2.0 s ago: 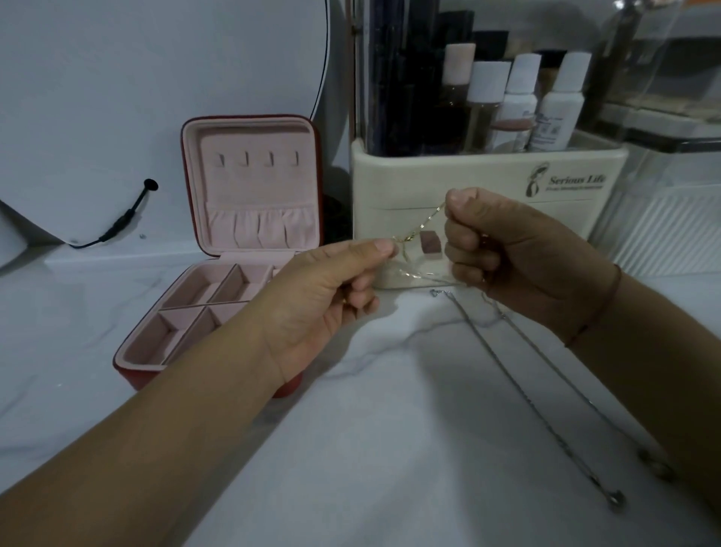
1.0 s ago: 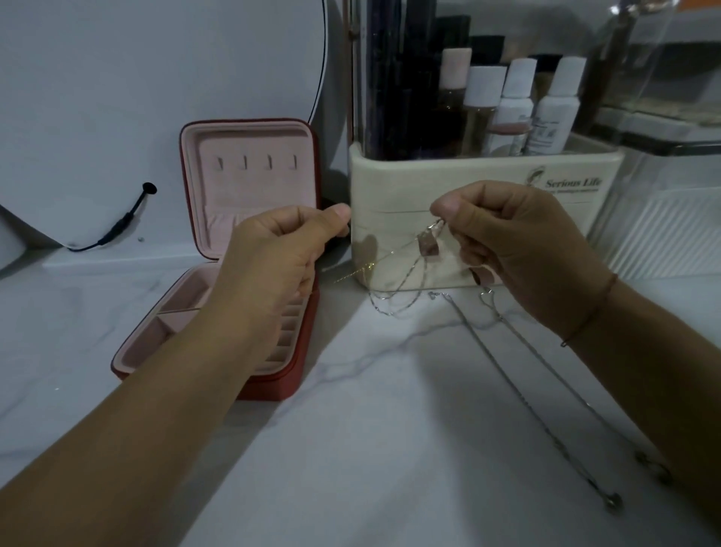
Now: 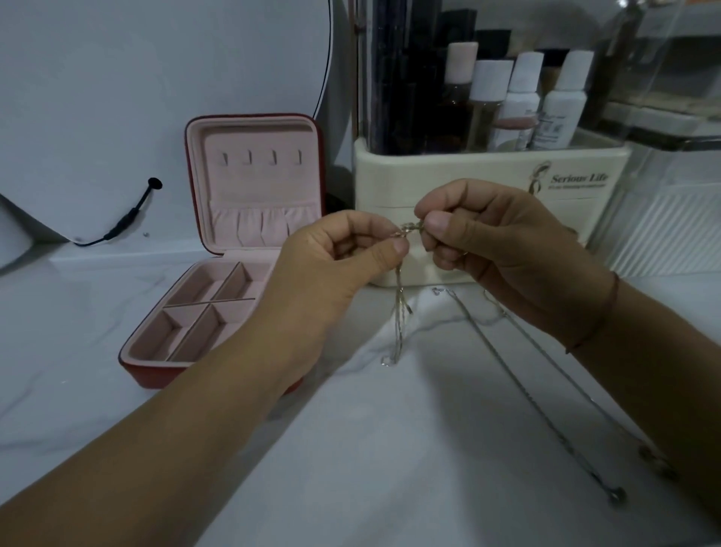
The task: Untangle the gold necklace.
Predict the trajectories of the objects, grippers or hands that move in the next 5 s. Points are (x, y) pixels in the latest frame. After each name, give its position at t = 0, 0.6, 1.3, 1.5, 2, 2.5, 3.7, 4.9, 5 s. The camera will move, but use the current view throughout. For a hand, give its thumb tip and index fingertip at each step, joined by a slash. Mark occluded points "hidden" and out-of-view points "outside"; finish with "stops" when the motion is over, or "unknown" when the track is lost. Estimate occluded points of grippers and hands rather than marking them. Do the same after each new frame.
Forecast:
tangled gold necklace: (400, 284) (395, 284) (398, 298) (395, 297) (398, 295) (412, 300) stops
left hand: (409, 249)/(403, 235) (408, 239)/(415, 245) (404, 273)/(405, 272) (403, 258)/(400, 269) (404, 256)/(406, 268) (413, 265)/(418, 255) (407, 256)/(414, 259) (403, 254)/(406, 257) (392, 255)/(400, 255)
right hand: (430, 226)/(417, 216) (418, 247)/(402, 237) (401, 258)/(406, 248) (405, 254)/(409, 248) (415, 235)/(403, 223) (409, 240)/(401, 236) (423, 263)/(402, 237) (417, 259)/(407, 257) (413, 267)/(401, 260)

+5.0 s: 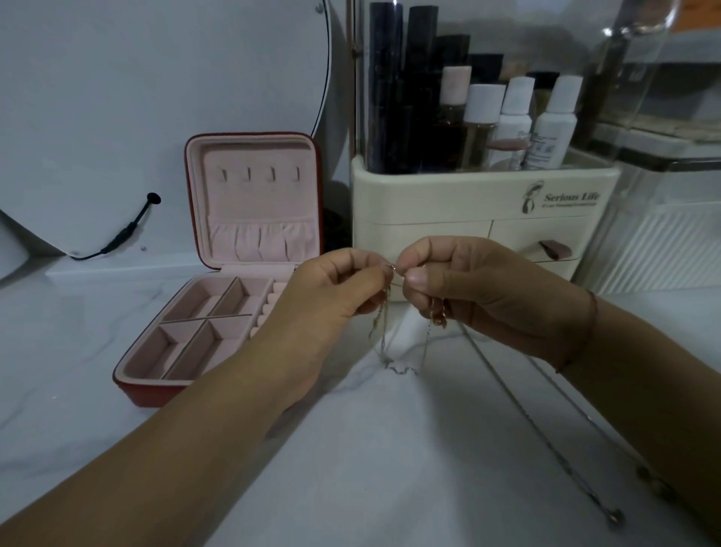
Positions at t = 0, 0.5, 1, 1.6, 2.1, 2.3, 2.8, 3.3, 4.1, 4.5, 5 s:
tangled gold necklace: (406, 314) (395, 295) (392, 295) (383, 271) (421, 294) (413, 303) (396, 316) (386, 309) (401, 268) (406, 248) (411, 326)
left hand: (389, 272)/(397, 273) (375, 258)/(394, 273) (361, 243)/(370, 254) (329, 205)/(340, 224) (384, 251)/(374, 282) (408, 289)/(385, 283) (399, 280)/(409, 281) (394, 271)/(410, 279) (338, 230)/(342, 233) (327, 211)/(318, 231) (400, 275)/(405, 264)
right hand: (409, 285)/(398, 278) (423, 266)/(402, 269) (408, 271)/(397, 280) (422, 247)/(416, 273) (446, 212)/(421, 236) (440, 246)/(422, 244) (413, 279)/(404, 267) (407, 275)/(391, 269) (425, 251)/(420, 258) (449, 229)/(439, 234) (425, 255)/(409, 262)

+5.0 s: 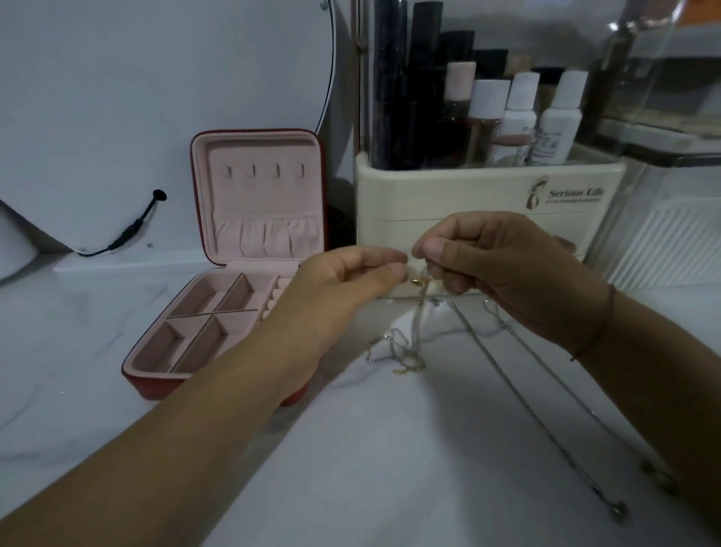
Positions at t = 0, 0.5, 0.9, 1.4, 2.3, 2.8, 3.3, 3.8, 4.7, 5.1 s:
tangled gold necklace: (416, 320) (402, 315) (400, 319) (412, 316) (405, 310) (402, 311) (406, 310) (399, 316) (402, 297) (401, 303)
left hand: (404, 270)/(410, 260) (409, 268)/(429, 279) (418, 296)/(425, 282) (409, 279)/(414, 282) (396, 278)/(411, 265) (407, 279)/(410, 273) (403, 271)/(409, 273) (406, 282)/(412, 272) (391, 255)/(407, 261) (411, 273)/(412, 265)
right hand: (430, 251)/(413, 257) (426, 248)/(402, 254) (414, 273)/(395, 267) (424, 255)/(420, 257) (422, 257)/(409, 252) (410, 269)/(406, 256) (415, 261)/(407, 252) (414, 262)/(406, 254) (418, 251)/(407, 249) (419, 263)/(408, 258)

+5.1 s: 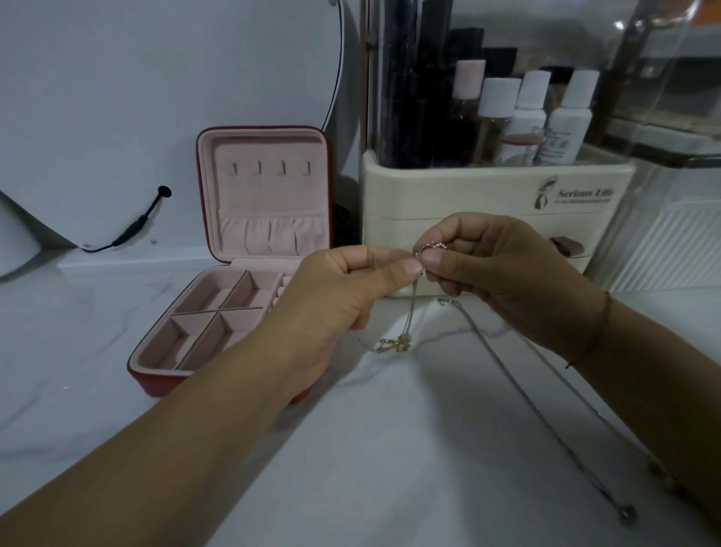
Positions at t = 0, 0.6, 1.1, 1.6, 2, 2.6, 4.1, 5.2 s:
tangled gold necklace: (409, 302) (407, 315) (408, 306) (413, 310) (407, 313) (412, 311) (413, 236) (413, 319)
left hand: (420, 272)/(419, 264) (414, 276)/(420, 294) (413, 271)/(415, 275) (432, 281)/(427, 282) (431, 270)/(424, 300) (426, 288)/(430, 292) (342, 208)/(348, 223) (428, 273)/(433, 270)
right hand: (428, 262)/(417, 257) (426, 253)/(420, 259) (435, 256)/(424, 250) (433, 252)/(421, 248) (435, 250)/(424, 249) (433, 244)/(428, 243) (482, 208)/(465, 205) (425, 251)/(421, 242)

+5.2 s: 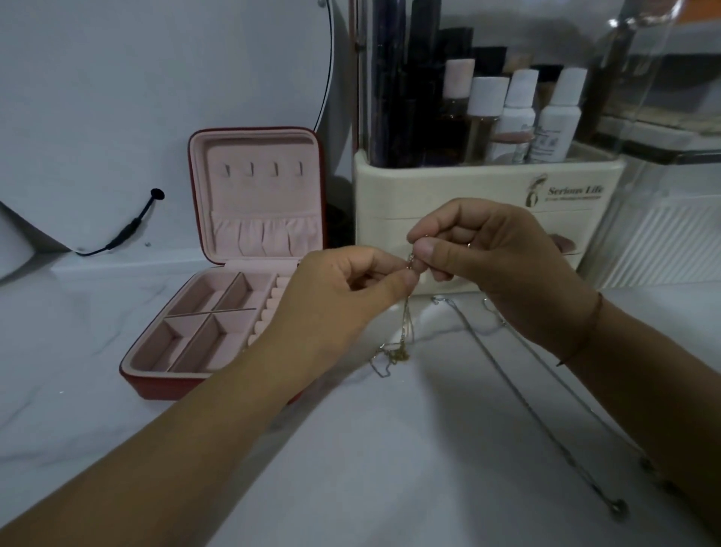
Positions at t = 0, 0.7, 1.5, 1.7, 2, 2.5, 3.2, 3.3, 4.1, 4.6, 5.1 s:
tangled gold necklace: (404, 318) (382, 310) (381, 243) (383, 240) (405, 270) (422, 320) (418, 318) (417, 317) (401, 319) (395, 307) (381, 293)
left hand: (418, 272)/(423, 269) (404, 252)/(417, 267) (304, 184)/(310, 196) (301, 181)/(308, 190) (368, 250)/(362, 274) (424, 292)/(421, 281) (416, 270)/(423, 271) (409, 267)/(417, 269) (401, 275)/(405, 284) (382, 254)/(392, 264) (366, 240)/(380, 250)
right hand: (415, 250)/(411, 241) (411, 260)/(403, 260) (441, 228)/(439, 245) (443, 235)/(442, 249) (442, 222)/(440, 232) (423, 249)/(408, 253) (422, 246)/(413, 249) (422, 250)/(412, 249) (412, 260)/(404, 269) (409, 249)/(413, 262) (412, 266)/(394, 272)

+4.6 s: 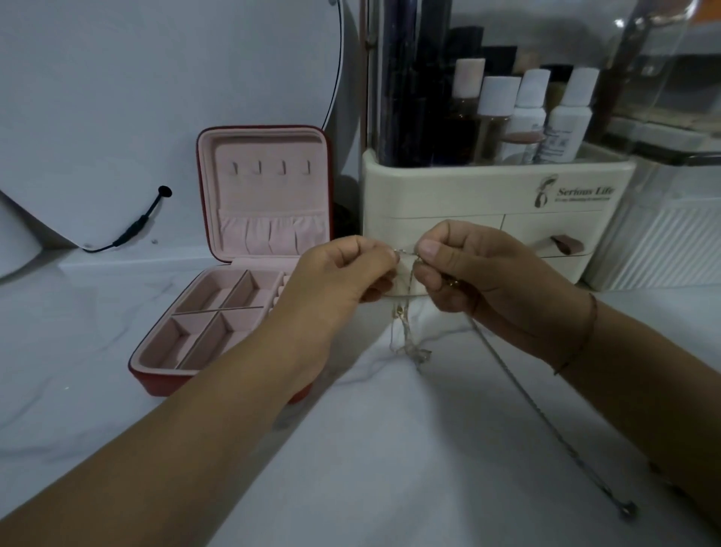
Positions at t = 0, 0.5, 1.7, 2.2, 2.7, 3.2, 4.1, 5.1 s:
tangled gold necklace: (404, 307) (391, 292) (381, 255) (418, 301) (413, 314) (407, 319) (402, 317) (409, 295)
left hand: (391, 254)/(402, 264) (376, 240)/(390, 250) (298, 180)/(307, 187) (386, 256)/(388, 291) (420, 279)/(425, 279) (409, 274)/(417, 277) (410, 276)/(411, 273) (385, 249)/(400, 256)
right hand: (419, 249)/(423, 262) (422, 265)/(404, 272) (433, 269)/(431, 291) (431, 239)/(420, 248) (435, 264)/(413, 243) (426, 264)/(408, 257) (428, 278)/(411, 272) (430, 257)/(427, 257)

